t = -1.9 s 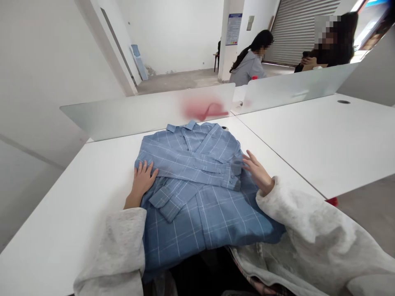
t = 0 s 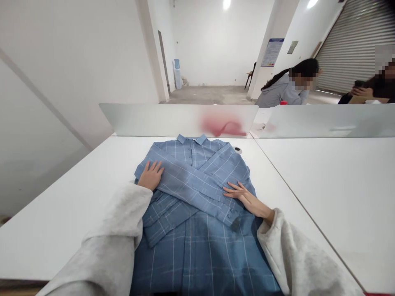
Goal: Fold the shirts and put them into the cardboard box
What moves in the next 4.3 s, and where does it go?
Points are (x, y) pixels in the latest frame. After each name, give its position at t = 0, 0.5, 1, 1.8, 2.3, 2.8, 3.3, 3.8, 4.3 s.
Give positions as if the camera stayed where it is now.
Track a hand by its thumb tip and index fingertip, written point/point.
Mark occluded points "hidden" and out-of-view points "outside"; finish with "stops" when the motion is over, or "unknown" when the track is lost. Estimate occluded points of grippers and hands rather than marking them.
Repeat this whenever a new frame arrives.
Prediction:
blue plaid shirt: (197, 201) (195, 205) (193, 206) (192, 216) (191, 216) (188, 206) (192, 200) stops
left hand: (159, 175)/(165, 171) (130, 275)/(140, 249) (112, 293)/(118, 277) outside (121, 281)/(125, 271) (178, 241)/(184, 222) (202, 259)/(195, 221) (195, 242)/(199, 226) (194, 241)/(200, 228)
right hand: (235, 195)/(222, 195) (235, 197)/(224, 196) (262, 202)/(267, 217) outside (291, 237)/(286, 235) (205, 144)/(200, 144) (195, 140)/(196, 140) (194, 141)/(195, 141) (191, 142)/(196, 136)

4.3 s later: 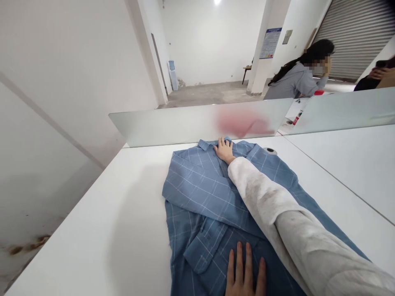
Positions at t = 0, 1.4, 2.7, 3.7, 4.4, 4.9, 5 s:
blue plaid shirt: (227, 212) (221, 213) (242, 226) (237, 221) (249, 243) outside outside
left hand: (256, 277)/(263, 260) outside/(262, 258) outside outside outside unknown
right hand: (214, 146)/(218, 139) (257, 143)/(252, 141) outside outside outside unknown

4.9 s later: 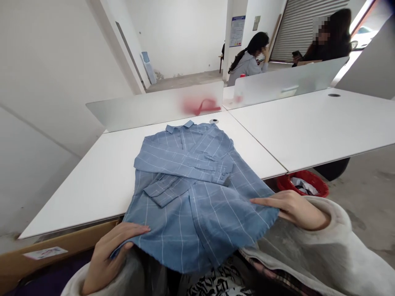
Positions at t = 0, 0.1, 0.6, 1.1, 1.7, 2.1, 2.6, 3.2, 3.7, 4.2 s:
blue plaid shirt: (190, 183) (192, 188) (186, 158) (184, 157) (185, 157) (180, 155) (184, 156) (169, 155) (173, 156) (178, 154)
left hand: (131, 242)/(146, 231) (126, 245)/(142, 235) (114, 147)/(119, 151) (146, 152)/(142, 149) (148, 147)/(145, 150) (136, 137)/(135, 135) (145, 144)/(144, 144) (136, 136)/(140, 134) (137, 137)/(140, 138) (143, 145)/(142, 149)
right hand: (268, 209)/(249, 201) (275, 220)/(253, 213) (244, 139)/(239, 146) (209, 134)/(208, 130) (215, 132)/(218, 132) (219, 119)/(219, 119) (217, 130)/(217, 127) (151, 139)/(144, 132) (165, 134)/(171, 133) (170, 132)/(172, 134)

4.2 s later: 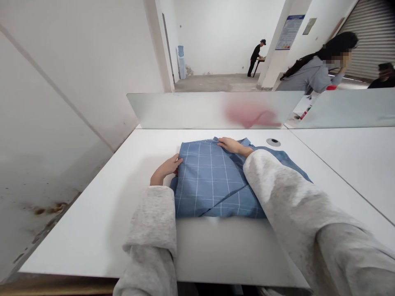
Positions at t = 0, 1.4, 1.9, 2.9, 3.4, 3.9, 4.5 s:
blue plaid shirt: (227, 179) (238, 180) (239, 182) (232, 183) (228, 185) (236, 185) (237, 187)
left hand: (187, 161)/(184, 163) (194, 211)/(194, 211) (182, 202)/(179, 206) (199, 156)/(195, 156) (188, 148)/(184, 150) (224, 154)/(221, 151) (218, 144)/(214, 143)
right hand: (217, 146)/(218, 148) (323, 228)/(315, 226) (330, 232)/(319, 230) (326, 231)/(315, 213) (326, 232)/(318, 213) (327, 231)/(315, 213) (327, 232)/(311, 214)

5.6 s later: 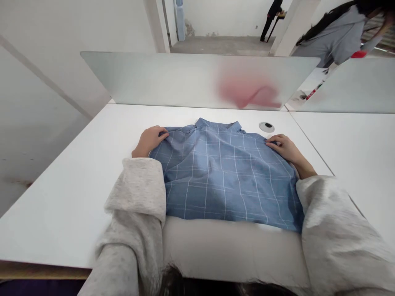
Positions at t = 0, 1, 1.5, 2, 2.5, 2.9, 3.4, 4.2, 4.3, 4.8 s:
left hand: (168, 134)/(168, 134) (171, 128)/(169, 129) (176, 136)/(173, 129) (222, 189)/(216, 171) (220, 216)/(213, 193) (220, 212)/(213, 190) (199, 195)/(194, 183) (201, 198)/(195, 181) (202, 198)/(195, 181) (229, 224)/(228, 199)
right hand: (266, 144)/(265, 143) (274, 136)/(274, 138) (271, 139)/(272, 139) (227, 170)/(211, 161) (189, 164)/(179, 154) (193, 133)/(191, 125) (171, 183)/(158, 176) (168, 131)/(172, 121) (168, 126)/(169, 116) (216, 185)/(203, 175)

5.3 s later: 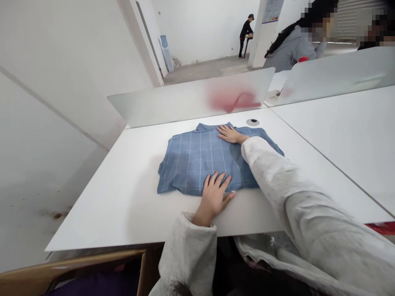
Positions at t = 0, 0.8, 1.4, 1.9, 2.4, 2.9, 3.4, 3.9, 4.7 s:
blue plaid shirt: (216, 160) (216, 160) (216, 160) (216, 160) (228, 160) stops
left hand: (235, 195)/(231, 178) (272, 194)/(260, 173) (277, 201)/(267, 182) (235, 180)/(235, 174) (165, 189)/(161, 192) (161, 181)/(160, 185) (155, 179)/(158, 186) (170, 176)/(170, 175) (196, 184)/(195, 175)
right hand: (218, 136)/(216, 129) (252, 172)/(240, 159) (251, 139)/(246, 134) (266, 147)/(256, 138) (199, 203)/(186, 192) (205, 191)/(192, 186) (205, 188)/(193, 180) (211, 180)/(195, 176) (205, 206)/(196, 185)

